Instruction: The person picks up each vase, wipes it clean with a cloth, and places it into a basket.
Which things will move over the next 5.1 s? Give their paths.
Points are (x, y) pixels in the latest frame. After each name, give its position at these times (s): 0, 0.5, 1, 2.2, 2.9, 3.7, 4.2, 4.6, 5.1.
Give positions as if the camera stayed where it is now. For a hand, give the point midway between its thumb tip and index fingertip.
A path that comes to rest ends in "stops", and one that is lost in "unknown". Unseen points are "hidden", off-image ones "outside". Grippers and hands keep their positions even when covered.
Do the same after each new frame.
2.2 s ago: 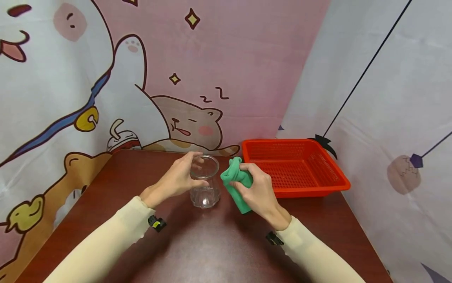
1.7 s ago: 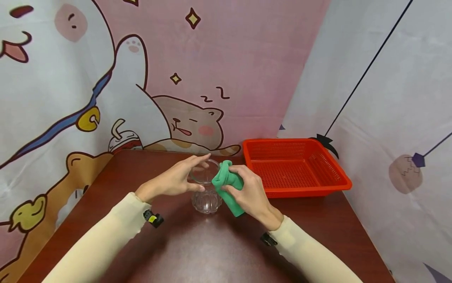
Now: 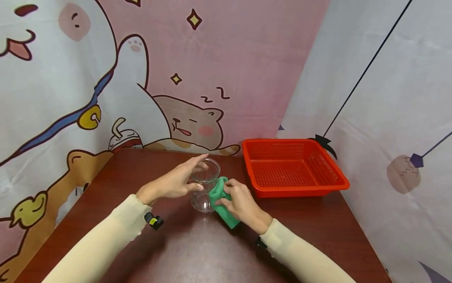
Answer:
green cloth: (223, 203) (224, 205) (225, 211) (224, 211) (222, 203) (222, 201) (221, 194) (223, 189) (222, 190)
right hand: (220, 197) (222, 199) (227, 209) (225, 203) (222, 193) (222, 191) (221, 182) (223, 177) (221, 178)

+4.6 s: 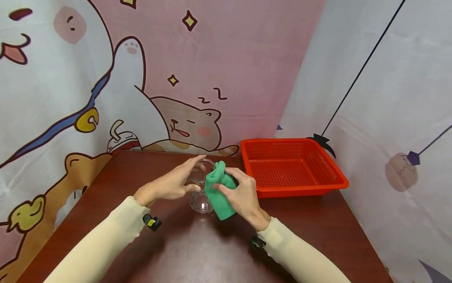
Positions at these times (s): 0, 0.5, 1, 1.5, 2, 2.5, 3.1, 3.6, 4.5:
green cloth: (220, 190) (219, 191) (219, 194) (219, 201) (223, 209) (224, 214) (224, 214) (223, 213) (220, 205)
right hand: (221, 178) (219, 179) (219, 183) (219, 193) (223, 202) (224, 206) (224, 205) (223, 203) (220, 193)

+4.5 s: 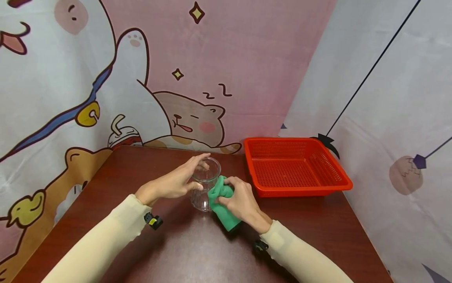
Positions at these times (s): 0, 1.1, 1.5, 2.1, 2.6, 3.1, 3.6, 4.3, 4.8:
green cloth: (223, 204) (224, 191) (222, 192) (223, 199) (226, 206) (227, 212) stops
right hand: (223, 192) (226, 178) (224, 181) (223, 190) (225, 198) (226, 204) (228, 204) (227, 204) (227, 201)

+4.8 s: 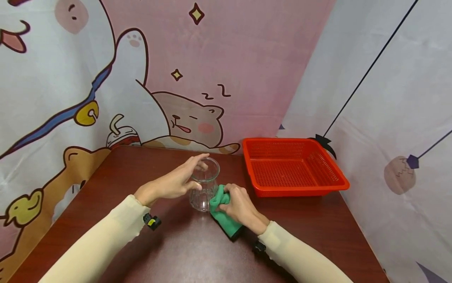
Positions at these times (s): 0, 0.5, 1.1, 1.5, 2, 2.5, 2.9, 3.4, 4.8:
green cloth: (225, 211) (224, 208) (222, 200) (221, 195) (225, 189) (226, 190) (232, 190) (238, 188) (241, 189)
right hand: (225, 201) (223, 197) (221, 189) (221, 184) (225, 177) (226, 179) (232, 178) (238, 175) (242, 175)

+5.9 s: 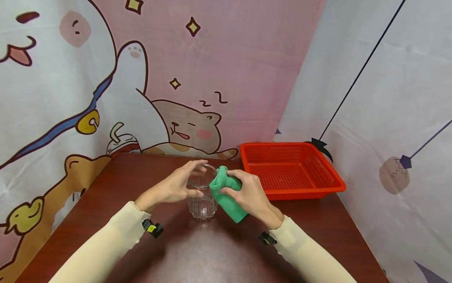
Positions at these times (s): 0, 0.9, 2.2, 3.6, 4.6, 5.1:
green cloth: (228, 194) (221, 197) (225, 216) (225, 217) (222, 204) (222, 197)
right hand: (226, 182) (219, 186) (223, 210) (223, 208) (219, 193) (221, 184)

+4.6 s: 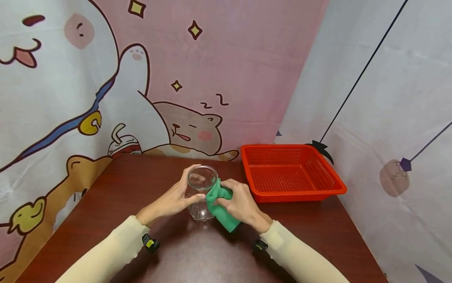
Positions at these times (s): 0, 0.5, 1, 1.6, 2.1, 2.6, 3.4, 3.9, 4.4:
green cloth: (222, 205) (223, 198) (224, 195) (223, 196) (222, 200) (223, 204) (226, 214) stops
right hand: (220, 194) (221, 185) (222, 181) (220, 185) (219, 190) (219, 195) (221, 207) (223, 211) (223, 211)

